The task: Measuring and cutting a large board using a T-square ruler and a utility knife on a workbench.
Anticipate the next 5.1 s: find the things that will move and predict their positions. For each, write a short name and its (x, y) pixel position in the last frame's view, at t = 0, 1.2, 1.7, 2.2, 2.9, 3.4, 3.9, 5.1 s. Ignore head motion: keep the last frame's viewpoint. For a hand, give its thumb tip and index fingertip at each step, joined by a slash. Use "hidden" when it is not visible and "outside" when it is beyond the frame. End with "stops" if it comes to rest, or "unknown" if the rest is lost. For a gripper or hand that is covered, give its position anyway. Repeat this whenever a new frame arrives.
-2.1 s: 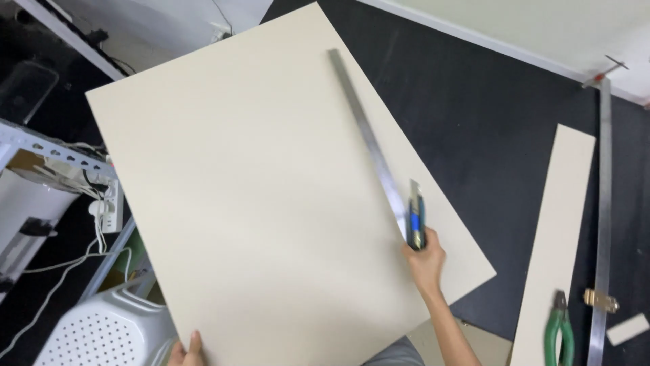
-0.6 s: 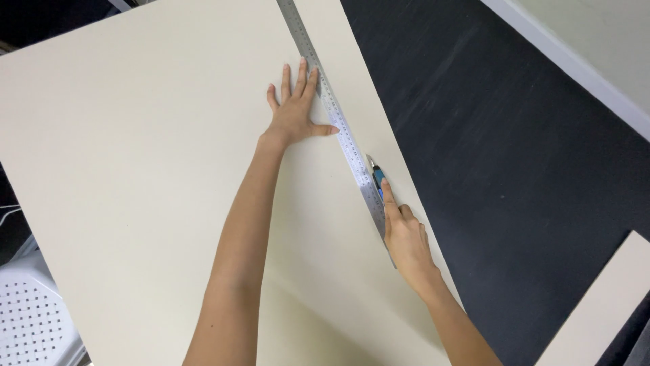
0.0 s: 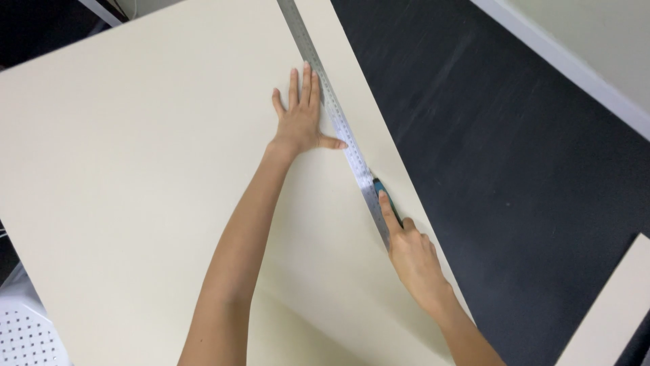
blue utility knife: (385, 199) (385, 198) (385, 198) (386, 197) (384, 197) (384, 179) outside (318, 6)
left hand: (345, 151)/(314, 73) (349, 148)/(334, 90) (348, 148)/(335, 90) (347, 147)/(334, 90) (343, 151)/(329, 86) (343, 153)/(316, 80) stops
right hand: (401, 237)/(384, 194) (404, 238)/(385, 196) (405, 238)/(384, 196) (406, 239)/(384, 195) (406, 238)/(383, 194) (417, 205)/(384, 177) (306, 2)/outside (341, 37)/(326, 3)

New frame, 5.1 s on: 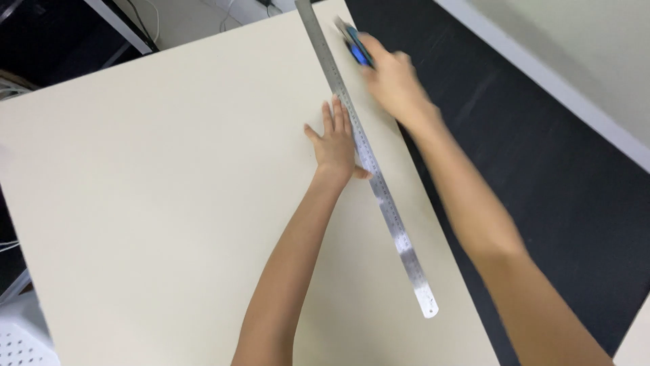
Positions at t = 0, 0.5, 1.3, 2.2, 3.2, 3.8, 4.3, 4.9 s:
blue utility knife: (354, 45) (320, 8) (393, 170) (319, 15) (331, 18) (357, 90) (400, 135) (320, 17)
right hand: (374, 73)/(361, 42) (340, 26)/(325, 7) (406, 200)/(394, 177) (340, 29)/(324, 23) (342, 31)/(333, 1) (372, 102)/(355, 84) (415, 151)/(394, 126) (346, 30)/(322, 10)

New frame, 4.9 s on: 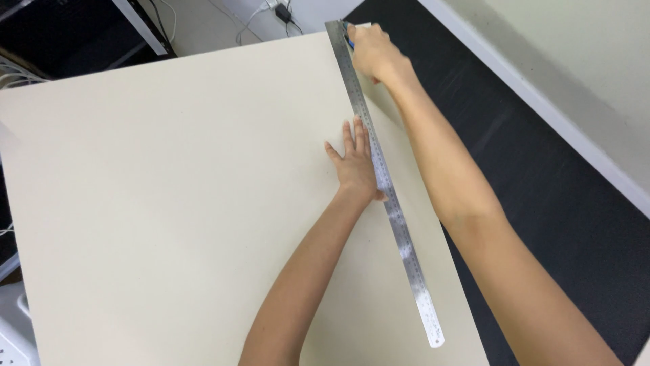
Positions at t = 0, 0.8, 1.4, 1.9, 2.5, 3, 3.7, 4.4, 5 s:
flat steel ruler: (383, 180) (387, 200) (414, 346) (418, 352) outside outside (424, 329) stops
blue utility knife: (348, 38) (458, 229) (486, 328) outside outside outside outside stops
left hand: (382, 203)/(364, 129) (387, 223)/(369, 155) outside/(401, 306) outside/(399, 301) outside/(400, 304) outside/(406, 308) (435, 365)/(414, 295) stops
right hand: (374, 53)/(350, 31) (468, 259)/(471, 230) (485, 351)/(487, 355) outside outside outside outside stops

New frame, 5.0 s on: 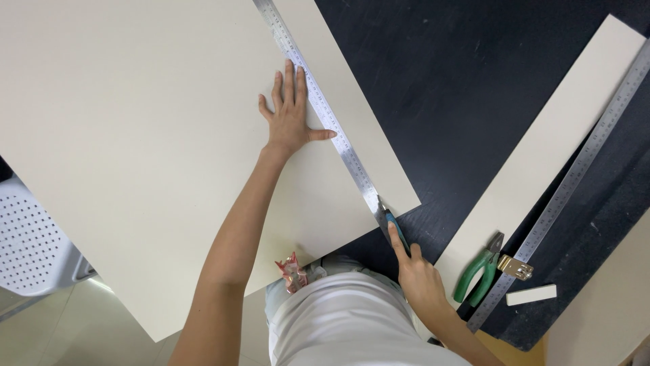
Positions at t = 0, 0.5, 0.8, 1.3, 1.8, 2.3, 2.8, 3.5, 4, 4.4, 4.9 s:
flat steel ruler: (318, 104) (319, 105) (318, 105) (317, 101) (323, 114) (327, 120) (326, 122) (330, 124) stops
blue utility knife: (392, 222) (392, 222) (392, 221) (300, 38) (290, 47) (405, 247) (332, 86) (387, 209) stops
right hand: (415, 263)/(393, 228) (413, 262)/(393, 228) (414, 261)/(392, 224) (317, 70)/(304, 34) (307, 90)/(290, 51) (428, 283)/(410, 247) (345, 109)/(335, 74) (396, 239)/(392, 211) (400, 242)/(396, 217) (404, 245)/(395, 216) (412, 250)/(393, 216)

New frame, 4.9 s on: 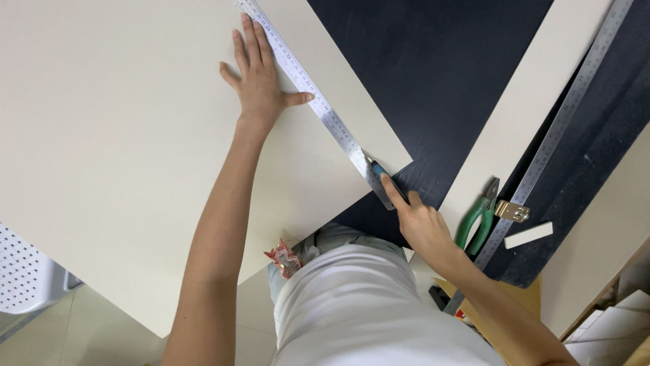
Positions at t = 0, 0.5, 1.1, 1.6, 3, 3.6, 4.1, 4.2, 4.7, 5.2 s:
flat steel ruler: (308, 87) (297, 75) (298, 78) (306, 88) (300, 86) (304, 92) (308, 87) (303, 86) (299, 88) (307, 87)
blue utility knife: (382, 174) (373, 128) outside (294, 61) (254, 11) (243, 8) (412, 218) (390, 155) outside (402, 206)
left hand: (313, 102)/(254, 25) (311, 104)/(256, 28) (315, 104)/(260, 29) (311, 102)/(258, 27) (312, 105)/(256, 34) (314, 108)/(259, 35) (311, 102)/(258, 27) (311, 104)/(257, 28) (313, 112)/(258, 39) (312, 104)/(257, 28)
right hand: (410, 209)/(386, 176) (386, 140)/(364, 119) (263, 28)/outside (331, 100)/(298, 61) (273, 38)/outside (272, 42)/(244, 2) (435, 228)/(406, 196) (401, 168)/(382, 141) (260, 27)/outside (434, 242)/(404, 209)

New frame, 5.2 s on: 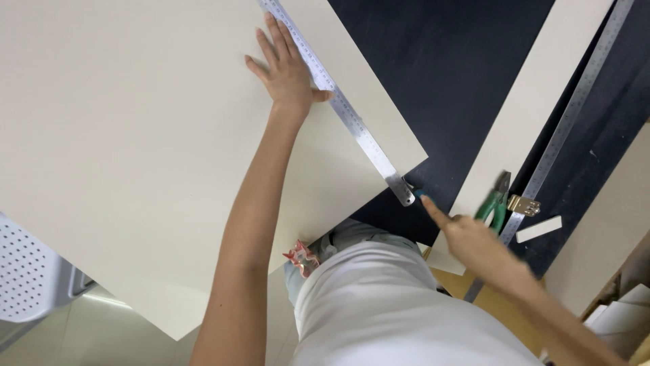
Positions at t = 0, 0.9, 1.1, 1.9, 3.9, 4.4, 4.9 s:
flat steel ruler: (326, 83) (320, 81) (322, 83) (309, 72) (329, 148) stops
blue utility knife: (422, 197) (332, 75) (408, 183) outside (506, 126) (524, 242) (536, 321)
long narrow cream board strip: hidden hidden hidden hidden (387, 83) (494, 129) (570, 162)
left hand: (330, 101)/(280, 26) (321, 96)/(284, 34) (330, 103)/(279, 29) (332, 109)/(283, 38) (335, 155)/(299, 118) outside (381, 100)/(360, 52)
right hand: (456, 231)/(424, 200) (340, 117)/(324, 71) (441, 217)/(401, 176) (281, 20)/outside (445, 166)/(473, 152) unknown

